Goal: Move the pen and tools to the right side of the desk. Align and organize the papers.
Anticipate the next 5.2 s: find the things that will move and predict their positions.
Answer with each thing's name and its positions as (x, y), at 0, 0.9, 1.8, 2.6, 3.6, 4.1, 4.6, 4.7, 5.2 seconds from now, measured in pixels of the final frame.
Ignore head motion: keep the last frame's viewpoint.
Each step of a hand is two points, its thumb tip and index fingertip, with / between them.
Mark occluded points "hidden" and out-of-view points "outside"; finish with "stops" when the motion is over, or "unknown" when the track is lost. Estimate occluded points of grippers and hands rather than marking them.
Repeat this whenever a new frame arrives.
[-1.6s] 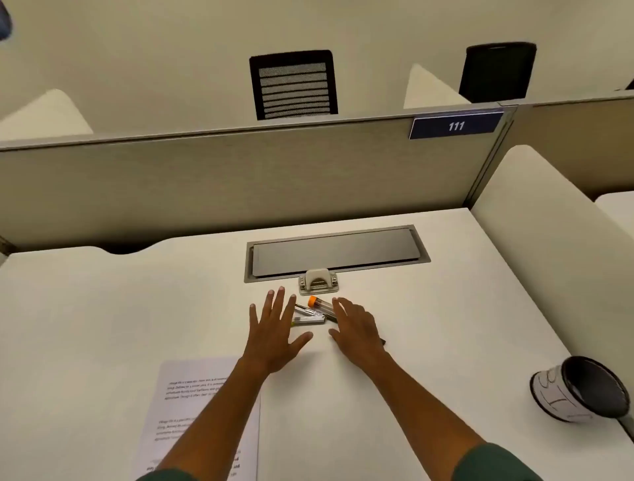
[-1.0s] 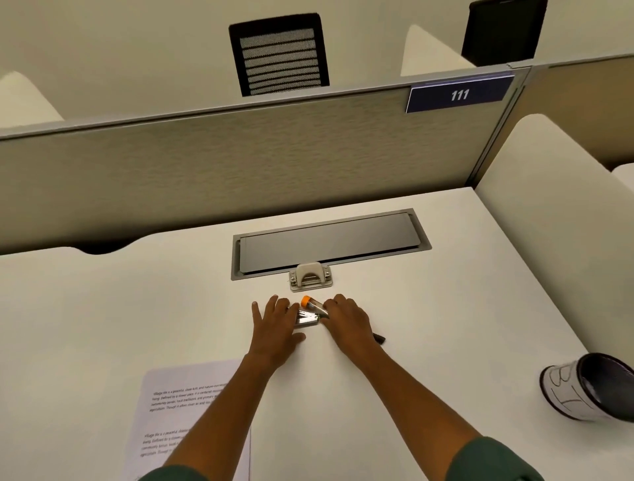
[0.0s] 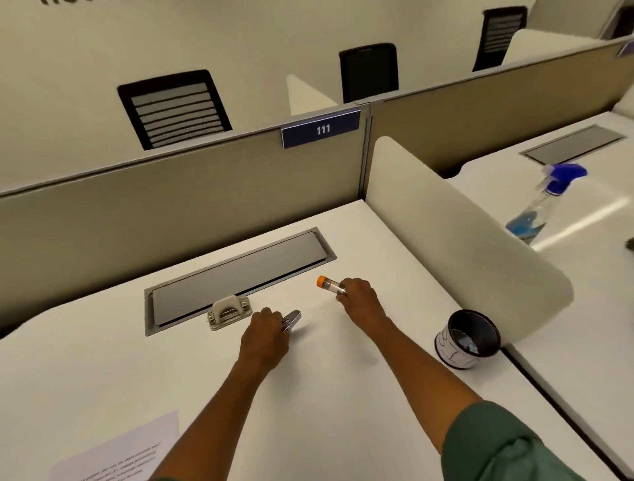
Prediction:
small silver stapler with green tips: (290, 319) (368, 278) (360, 287) stops
clear tube with orange cap: (330, 285) (391, 264) (387, 275) stops
stack of printed papers: (124, 462) (124, 462) (124, 462) (124, 462) (124, 462) (124, 462) outside outside outside
left hand: (286, 325)/(280, 325) (362, 282)/(357, 279) (361, 286)/(339, 255) (322, 309)/(291, 266) (53, 479)/(8, 423) outside outside outside outside
right hand: (339, 296)/(342, 290) (400, 274)/(403, 272) (378, 279)/(401, 254) (338, 296)/(363, 252) (75, 447)/(111, 364) outside/(127, 467) outside outside outside

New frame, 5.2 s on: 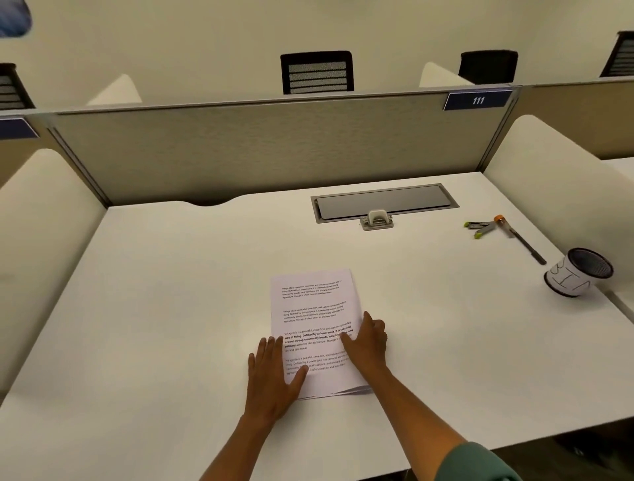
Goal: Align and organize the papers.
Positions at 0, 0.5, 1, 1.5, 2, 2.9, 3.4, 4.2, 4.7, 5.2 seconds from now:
stack of printed papers: (318, 331) (320, 332) (321, 333) (320, 333) (322, 325) (331, 311) (334, 307) stops
left hand: (303, 365)/(277, 335) (298, 362)/(277, 335) (299, 362)/(277, 337) (292, 357)/(276, 334) (288, 338)/(270, 324) (295, 332)/(286, 314) (320, 350)/(291, 316) (307, 366)/(301, 336) (304, 365)/(303, 333) (303, 366)/(297, 330)
right hand: (342, 333)/(364, 317) (354, 327)/(360, 321) (351, 319)/(363, 321) (348, 321)/(355, 316) (351, 319)/(357, 313) (355, 318)/(372, 303) (356, 355)/(376, 316) (364, 366)/(375, 330) stops

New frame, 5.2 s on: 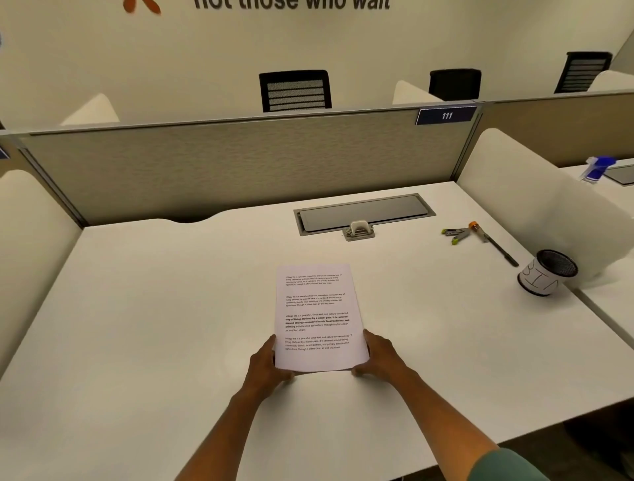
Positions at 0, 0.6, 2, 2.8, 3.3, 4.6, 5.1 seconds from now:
stack of printed papers: (319, 317) (318, 317) (318, 308) (327, 311) (328, 307) (327, 306) (328, 300)
left hand: (292, 380)/(284, 343) (298, 374)/(283, 344) (303, 365)/(301, 358) (269, 347)/(268, 333) (280, 357)/(280, 345) (277, 316)/(262, 311) (275, 295)/(268, 285)
right hand: (351, 374)/(359, 342) (351, 349)/(356, 344) (318, 360)/(327, 353) (377, 338)/(382, 324) (380, 341)/(381, 325) (385, 300)/(391, 300) (379, 284)/(379, 282)

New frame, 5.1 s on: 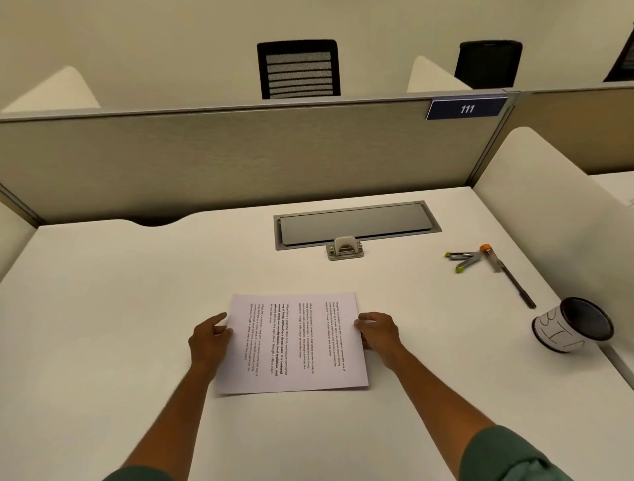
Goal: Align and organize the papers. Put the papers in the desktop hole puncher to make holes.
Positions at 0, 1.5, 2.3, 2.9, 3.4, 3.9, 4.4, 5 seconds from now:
stack of printed papers: (293, 340) (359, 296) (358, 294) (355, 290) stops
left hand: (229, 331)/(225, 316) (301, 289)/(294, 280) (302, 285)/(296, 277) (299, 283)/(293, 273) (298, 280)/(292, 271) (297, 281)/(291, 271) (297, 281)/(291, 271) (297, 269)/(289, 263)
right hand: (357, 323)/(358, 318) (414, 278)/(412, 275) (413, 274)/(412, 271) (410, 271)/(408, 266) (409, 268)/(408, 263) (408, 267)/(407, 263) (407, 267)/(407, 263) (405, 265)/(410, 256)

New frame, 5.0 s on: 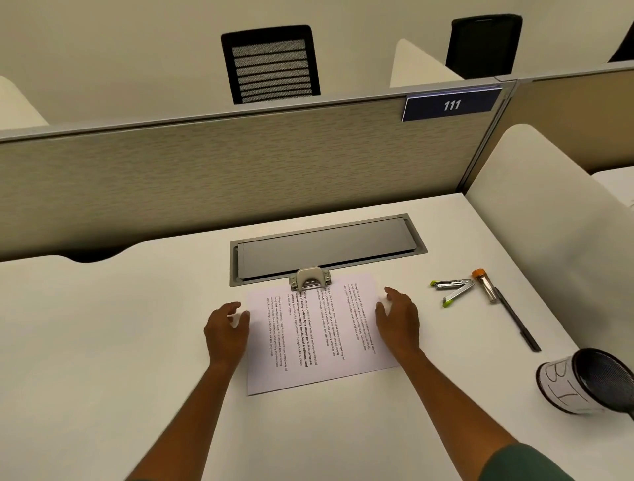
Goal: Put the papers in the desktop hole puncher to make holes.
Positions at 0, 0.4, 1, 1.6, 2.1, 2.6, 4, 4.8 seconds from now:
left hand: (247, 315)/(239, 307) (286, 270)/(276, 258) (327, 247)/(311, 222) (330, 247)/(312, 229) (327, 250)/(310, 229) (327, 250)/(309, 227) (328, 250)/(309, 228) (328, 244)/(313, 226)
right hand: (380, 303)/(387, 290) (309, 360)/(319, 325) (300, 356)/(315, 321) stops

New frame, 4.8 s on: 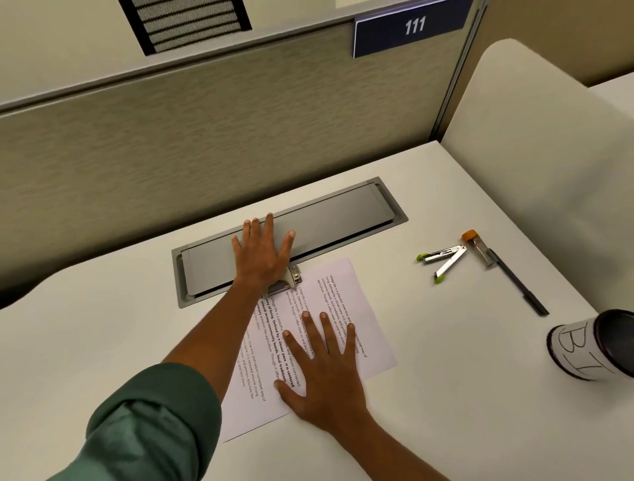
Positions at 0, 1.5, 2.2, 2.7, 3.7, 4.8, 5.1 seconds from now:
stack of printed papers: (300, 342) (297, 344) (296, 347) (300, 364) (320, 440) outside outside
left hand: (290, 234)/(268, 214) (270, 300)/(250, 291) (269, 299)/(252, 293) (267, 305)/(254, 303) (273, 405)/(257, 400) outside outside
right hand: (276, 379)/(289, 330) (294, 290)/(304, 257) (291, 285)/(300, 255) (294, 295)/(303, 266) (300, 370)/(300, 337) outside/(307, 475) outside

